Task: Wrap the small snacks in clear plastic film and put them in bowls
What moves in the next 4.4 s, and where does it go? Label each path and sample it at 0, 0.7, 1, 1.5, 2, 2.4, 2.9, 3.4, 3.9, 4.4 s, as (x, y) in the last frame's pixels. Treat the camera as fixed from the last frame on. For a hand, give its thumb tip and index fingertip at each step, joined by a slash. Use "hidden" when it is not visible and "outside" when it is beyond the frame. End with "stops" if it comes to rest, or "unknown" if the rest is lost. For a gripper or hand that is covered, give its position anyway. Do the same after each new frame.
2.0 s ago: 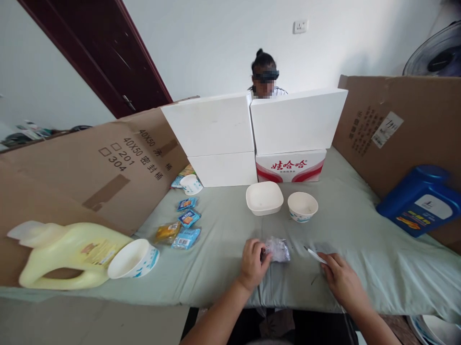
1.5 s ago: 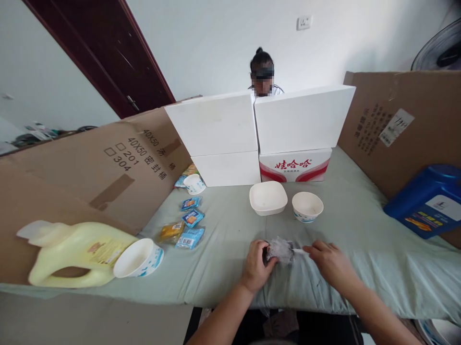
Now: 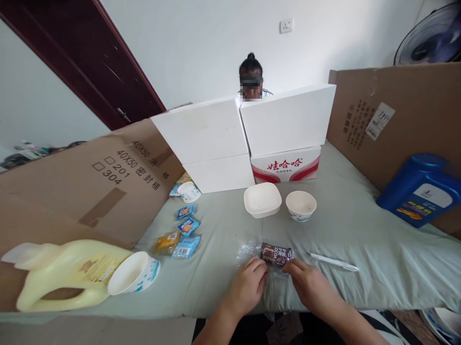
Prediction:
dark brown snack packet: (276, 255) (280, 251) (279, 244) (266, 205) (261, 203) stops
clear plastic film: (264, 259) (274, 274) (270, 276) (263, 269) (264, 269) (273, 266) (273, 269) (275, 275) stops
left hand: (265, 276)/(273, 276) (275, 259)/(282, 242) (273, 249)/(277, 237) (267, 213)/(263, 203) (256, 196)/(253, 190) (272, 267)/(274, 250) (247, 319)/(254, 308) (244, 272)/(250, 274) (249, 257)/(254, 253) (287, 292)/(289, 264)
right hand: (302, 279)/(286, 278) (295, 281)/(292, 246) (293, 282)/(290, 249) (292, 284)/(290, 251) (290, 282)/(290, 250) (289, 280)/(290, 250) (315, 315)/(299, 300) (307, 272)/(303, 270) (300, 260)/(299, 255) (305, 250)/(301, 244)

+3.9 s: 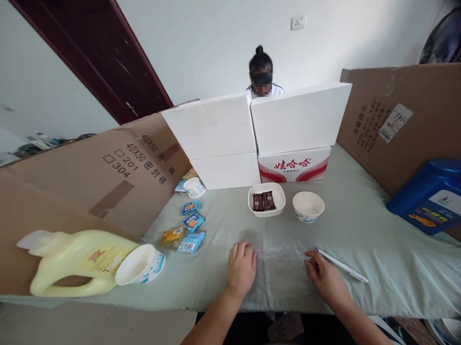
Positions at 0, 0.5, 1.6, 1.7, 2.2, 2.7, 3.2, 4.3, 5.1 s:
clear plastic film: (279, 271) (278, 274) (279, 277) (279, 278) (281, 270) (278, 265) (280, 268) (275, 287) (282, 269)
left hand: (254, 256)/(258, 252) (292, 293)/(295, 265) (244, 306)/(252, 300) (242, 304)/(249, 306) (246, 267)/(248, 267) (244, 257)/(244, 253) (243, 258)/(245, 251) (315, 334)/(314, 307) (281, 258)/(277, 253)
right hand: (307, 261)/(304, 256) (311, 251)/(307, 246) (323, 311)/(308, 289) (325, 312)/(312, 296) (317, 271)/(314, 273) (309, 258)/(314, 264) (314, 263)/(312, 257) (328, 315)/(318, 308) (303, 289)/(291, 271)

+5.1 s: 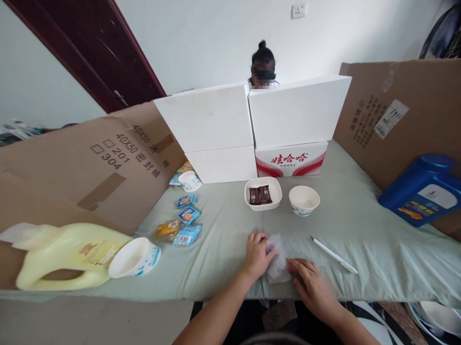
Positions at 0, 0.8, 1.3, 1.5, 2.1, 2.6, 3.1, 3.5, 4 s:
clear plastic film: (277, 260) (276, 262) (280, 272) (280, 271) (280, 269) (279, 267) (278, 260) stops
left hand: (276, 249)/(272, 245) (272, 244)/(269, 238) (278, 254)/(281, 250) (277, 252)/(282, 250) (276, 251)/(281, 251) (278, 252)/(282, 252) (274, 286)/(274, 282) (271, 294)/(278, 293) (279, 294)/(281, 292)
right hand: (297, 278)/(286, 261) (288, 281)/(281, 278) (287, 279)/(280, 262) (285, 287)/(275, 265) (287, 283)/(275, 270) (289, 304)/(276, 279) (288, 284)/(276, 273) (287, 276)/(274, 270) (289, 290)/(277, 273)

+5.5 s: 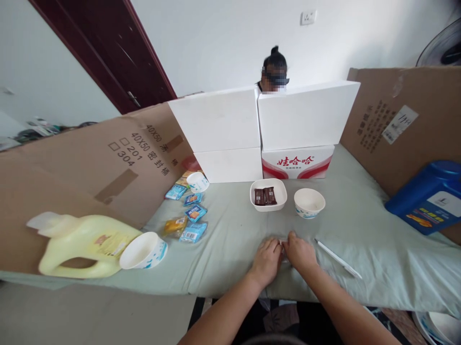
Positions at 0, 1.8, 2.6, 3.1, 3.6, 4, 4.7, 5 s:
white pen-shaped craft knife: (339, 260) (339, 260) (315, 250) (295, 254) (336, 259) stops
light blue snack packet: (193, 232) (196, 230) (269, 247) (272, 247) (275, 247) (276, 242) (265, 247) (273, 250)
clear plastic film: (193, 232) (196, 230) (271, 247) (274, 249) (282, 246) (282, 244) (253, 249) (278, 253)
left hand: (280, 252)/(284, 250) (204, 232)/(196, 224) (261, 244)/(257, 235) (259, 244)/(259, 236) (288, 282)/(290, 259) (280, 261)/(284, 249) (263, 277)/(268, 279) (271, 262)/(277, 254)

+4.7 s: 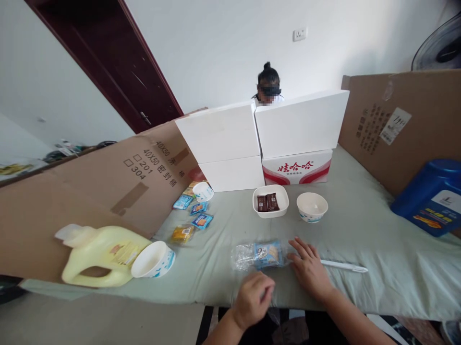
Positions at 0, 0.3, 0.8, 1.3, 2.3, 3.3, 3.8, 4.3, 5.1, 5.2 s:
light blue snack packet: (268, 253) (276, 256) (275, 263) (280, 297) (272, 190) (273, 198) stops
clear plastic film: (256, 255) (280, 258) (279, 247) (271, 254) (265, 269) (273, 266) (276, 266) (270, 259) (276, 258) (276, 259)
left hand: (267, 284)/(273, 285) (275, 268)/(281, 260) (275, 270)/(275, 254) (273, 308)/(281, 283) (275, 200)/(272, 197) (242, 312)/(249, 306) (246, 249)/(248, 247) (244, 248)/(243, 239) (279, 272)/(280, 248) (275, 272)/(273, 246)
right hand: (295, 260)/(287, 256) (298, 244)/(295, 245) (298, 253)/(285, 249) (289, 258)/(282, 254) (284, 271)/(275, 254) (321, 314)/(317, 315) (307, 252)/(305, 246) (302, 247)/(302, 245) (283, 261)/(278, 245) (283, 263)/(283, 241)

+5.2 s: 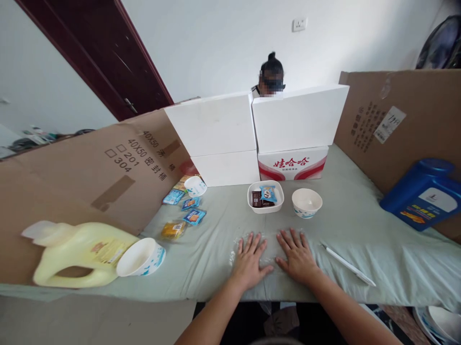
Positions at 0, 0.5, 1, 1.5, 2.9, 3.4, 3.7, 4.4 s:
clear plastic film: (269, 255) (263, 257) (270, 256) (270, 252) (272, 252) (272, 257) (282, 264) (281, 255)
left hand: (269, 267)/(267, 241) (228, 272)/(231, 260) (230, 270)/(236, 270) (232, 249)/(235, 246) (276, 270)/(273, 243) (249, 258)/(247, 246) (306, 305)/(307, 289) (277, 245)/(277, 248)
right hand: (277, 258)/(276, 236) (291, 275)/(287, 250) (308, 282)/(303, 272) (304, 243)/(304, 244) (273, 268)/(272, 243) (303, 268)/(297, 256) (310, 279)/(303, 275) (299, 275)/(286, 272)

